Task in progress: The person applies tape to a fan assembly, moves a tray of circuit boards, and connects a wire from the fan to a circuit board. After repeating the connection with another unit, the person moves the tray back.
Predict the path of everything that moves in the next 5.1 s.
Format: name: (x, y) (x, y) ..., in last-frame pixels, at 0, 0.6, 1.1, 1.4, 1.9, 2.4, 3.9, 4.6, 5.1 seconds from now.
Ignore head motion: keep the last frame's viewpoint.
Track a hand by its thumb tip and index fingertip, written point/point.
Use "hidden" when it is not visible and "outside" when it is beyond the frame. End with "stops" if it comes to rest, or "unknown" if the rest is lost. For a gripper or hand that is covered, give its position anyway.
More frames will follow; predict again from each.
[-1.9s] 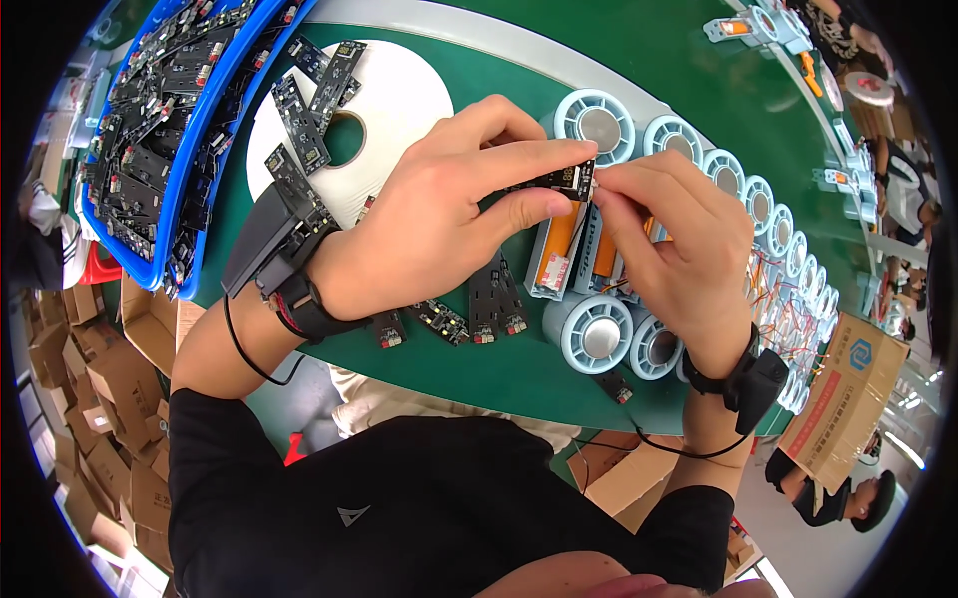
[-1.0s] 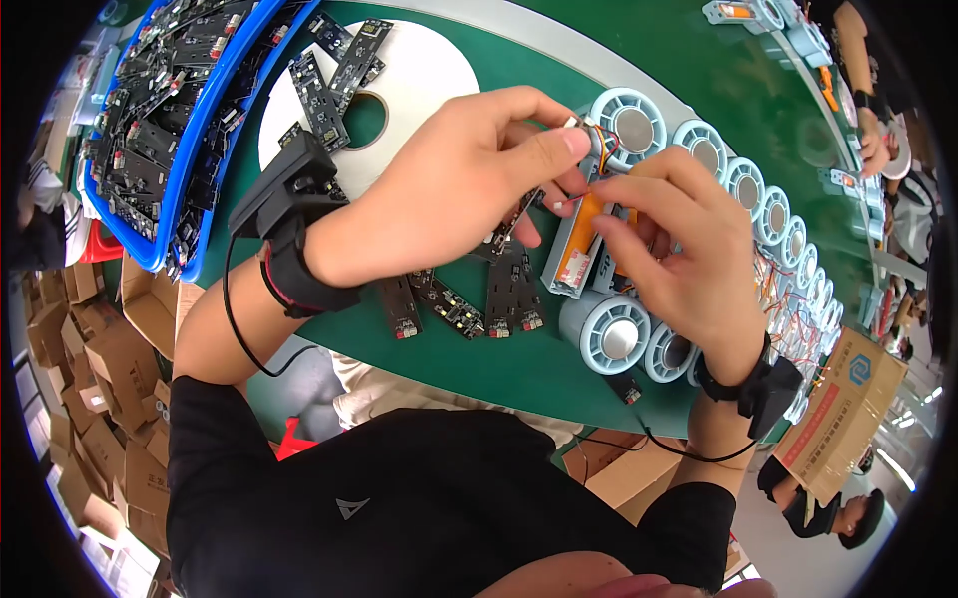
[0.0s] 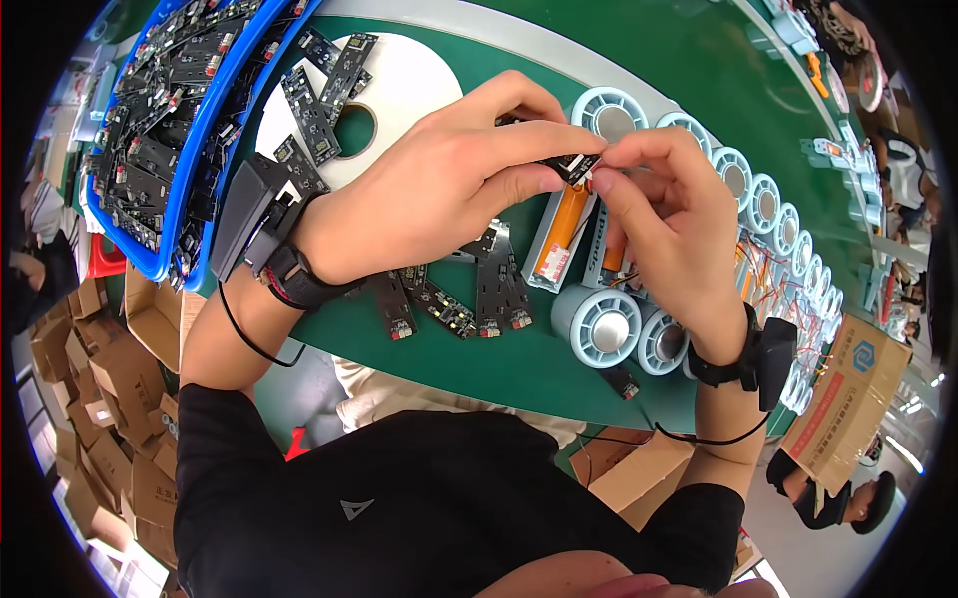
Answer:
black circuit board: (560, 164) (562, 163) (565, 171) (552, 147) (555, 163) (555, 158) (570, 165) (537, 212) (551, 207)
left hand: (539, 180)/(587, 144) (549, 180)/(596, 146) (539, 191)/(599, 160) (541, 189)/(603, 161) (540, 194)/(599, 161) (536, 192)/(592, 153) (573, 184)/(576, 168) (571, 185)/(571, 180) (579, 185)/(575, 173)
right hand: (601, 185)/(605, 168) (600, 180)/(608, 152) (606, 178)/(621, 148) (609, 183)/(627, 159) (606, 198)/(630, 174) (602, 188)/(635, 175) (597, 191)/(607, 168) (586, 182)/(595, 178) (596, 198)/(602, 185)

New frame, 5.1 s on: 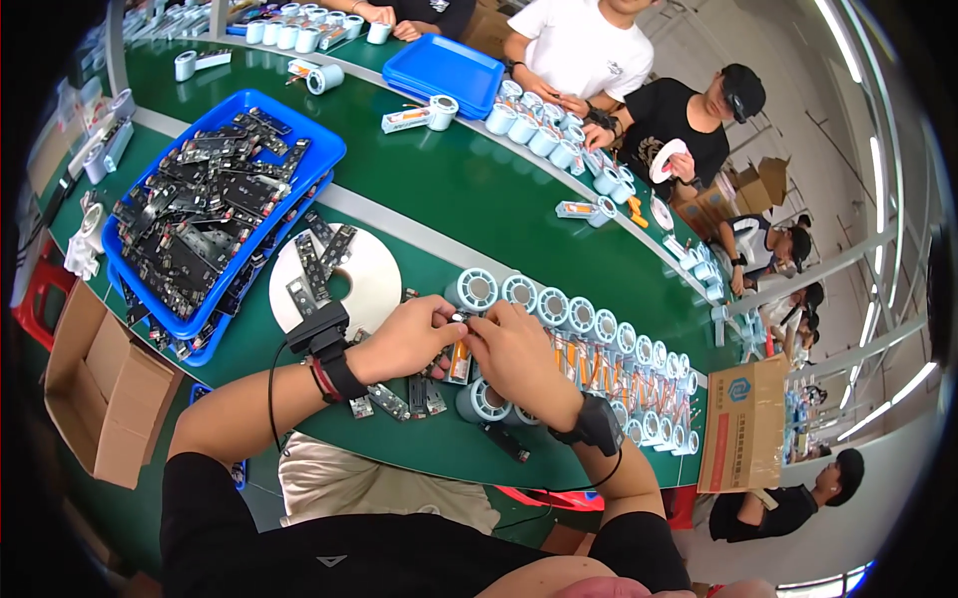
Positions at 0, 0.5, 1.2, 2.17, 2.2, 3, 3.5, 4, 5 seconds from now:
light blue handheld fan assembly: (467, 329) (467, 329) (467, 329) (467, 329) (467, 329) (467, 329) (467, 329) (467, 329) (467, 289)
black circuit board: (446, 344) (437, 345) (434, 343) (468, 347) (467, 346) (461, 335) (469, 337) (470, 345) hidden
left hand: (462, 326)/(458, 323) (456, 323)/(458, 317) (455, 316)/(456, 312) (471, 323)/(457, 317) (471, 324)/(457, 319) (457, 316)/(458, 307) (462, 313)/(458, 303) (473, 326)/(465, 315) (479, 365)/(478, 323)
right hand: (472, 333)/(475, 325) (475, 327)/(476, 318) (474, 340)/(474, 331) (486, 320)/(489, 310) (486, 319)/(488, 309) (478, 335)/(479, 325) (481, 339)/(483, 329) (495, 319)/(497, 302) (496, 301)/(473, 260)

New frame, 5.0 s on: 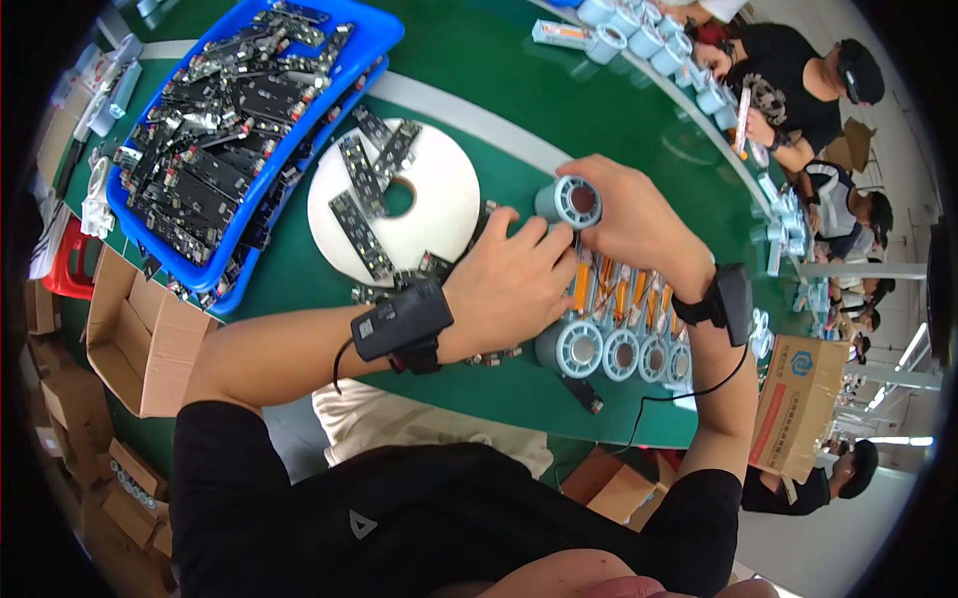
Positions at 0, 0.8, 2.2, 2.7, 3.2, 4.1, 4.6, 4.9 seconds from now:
light blue handheld fan assembly: (570, 212) (602, 78) (602, 78) (602, 78) (602, 78) (602, 78) (602, 78) hidden
light blue handheld fan assembly: (581, 37) (575, 29) (561, 198) stops
black circuit board: hidden hidden (525, 207) (523, 139) (535, 183) (527, 198) (538, 190) (524, 196)
left hand: (567, 299)/(572, 249) (552, 284)/(575, 252) (564, 166)/(561, 166) (532, 142)/(545, 165) (543, 206)/(553, 163) (542, 224)/(547, 187) (541, 216)/(541, 181) (533, 215)/(533, 185)
right hand: (593, 222)/(570, 168) (615, 41)/(603, 15) (567, 196)/(569, 172) (561, 203)/(559, 189) (557, 178)/(562, 171) (556, 192)/(562, 184) (556, 192)/(561, 179) (554, 198)/(554, 183)

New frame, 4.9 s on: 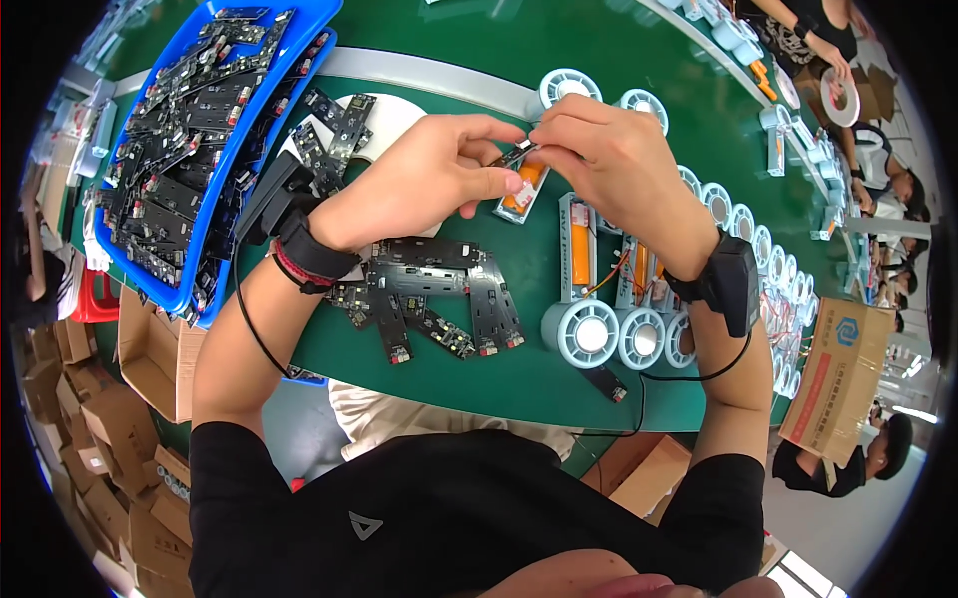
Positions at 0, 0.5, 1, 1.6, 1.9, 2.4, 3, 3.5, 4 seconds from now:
black circuit board: (507, 158) (499, 133) (504, 129) (498, 128) (501, 131) (500, 133) (502, 126) (507, 128) (523, 134)
left hand: (518, 180)/(520, 143) (517, 156)/(523, 115) (506, 152)/(521, 106) (510, 148)/(521, 105) (512, 151)/(521, 110) (511, 151)/(518, 110) (513, 147)/(527, 102) (512, 148)/(525, 106) (506, 152)/(522, 111)
right hand: (545, 155)/(542, 138) (574, 147)/(565, 130) (554, 135)/(547, 117) (551, 131)/(546, 115) (552, 132)/(546, 117) (542, 141)/(538, 122) (550, 130)/(537, 118) (550, 131)/(536, 122) (540, 153)/(534, 135)

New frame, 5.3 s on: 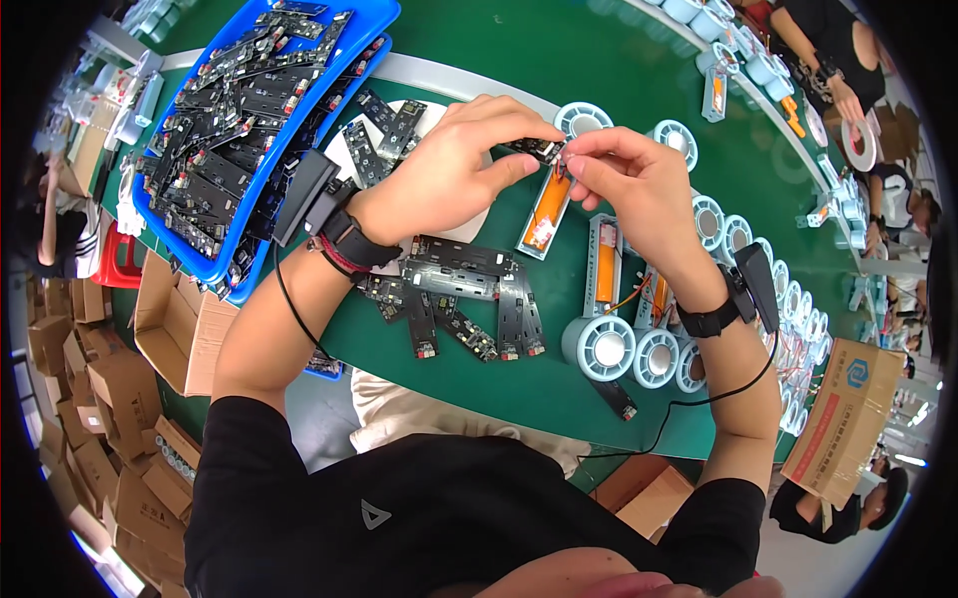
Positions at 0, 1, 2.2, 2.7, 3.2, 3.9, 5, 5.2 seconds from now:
black circuit board: (531, 148) (541, 158) (548, 160) (519, 217) (515, 218) (515, 222) (577, 241) (571, 230)
left hand: (534, 164)/(556, 139) (536, 172)/(562, 146) (551, 171)/(556, 147) (559, 176)/(558, 179) (557, 181)/(555, 183) (560, 185)/(550, 184) (575, 194)/(570, 176) (573, 186)/(564, 175)
right hand: (572, 160)/(564, 152) (572, 165)/(587, 154) (574, 179)/(574, 172) (590, 167)/(592, 162) (601, 197)/(594, 178) (588, 186)/(582, 171) (590, 184)/(598, 183) (586, 178)/(595, 176)

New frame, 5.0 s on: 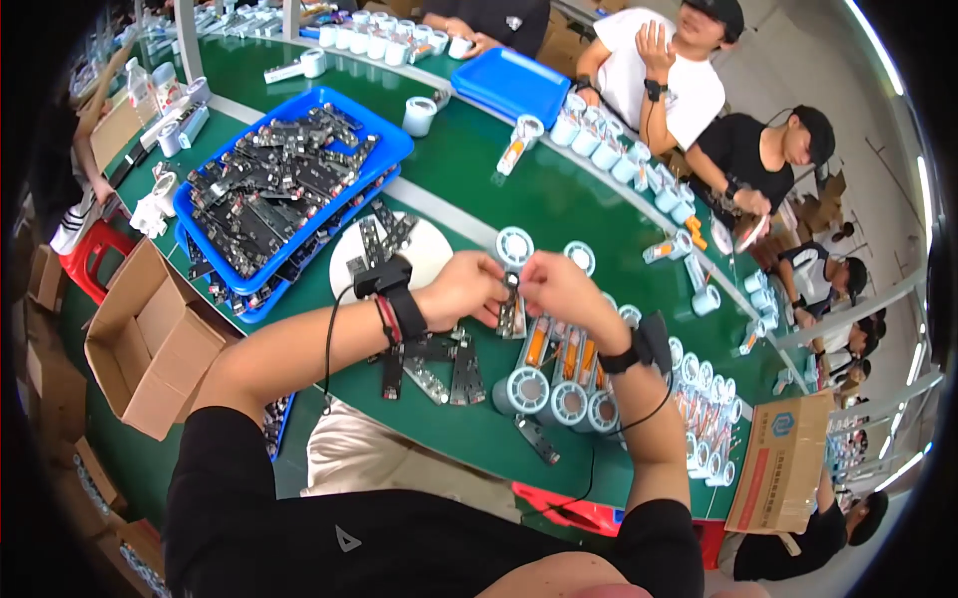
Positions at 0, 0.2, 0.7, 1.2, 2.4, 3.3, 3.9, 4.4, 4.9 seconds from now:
light blue handheld fan assembly: (513, 280) (513, 280) (513, 280) (513, 280) (532, 166) (466, 151) (466, 151) (466, 151) hidden
black circuit board: (509, 309) (505, 302) (512, 293) (514, 278) (531, 183) (459, 161) (459, 161) (459, 161) hidden
light blue handheld fan assembly: (576, 262) (576, 262) (576, 262) (576, 262) (576, 262) (494, 249) (479, 266) stops
left hand: (509, 291)/(506, 280) (508, 285)/(502, 279) (516, 285)/(510, 294) (514, 284)/(504, 288) (518, 254)/(513, 251) (507, 236)/(503, 229) (509, 226)/(505, 222) (502, 236)/(490, 232) (491, 192)/(479, 183)
right hand: (520, 286)/(525, 285) (517, 282)/(524, 280) (522, 280)/(527, 277) (520, 275)/(525, 273) (544, 169)/(564, 172) (501, 278)/(506, 269) (533, 226)/(529, 207) (528, 230)/(527, 206) (501, 248)/(495, 220)

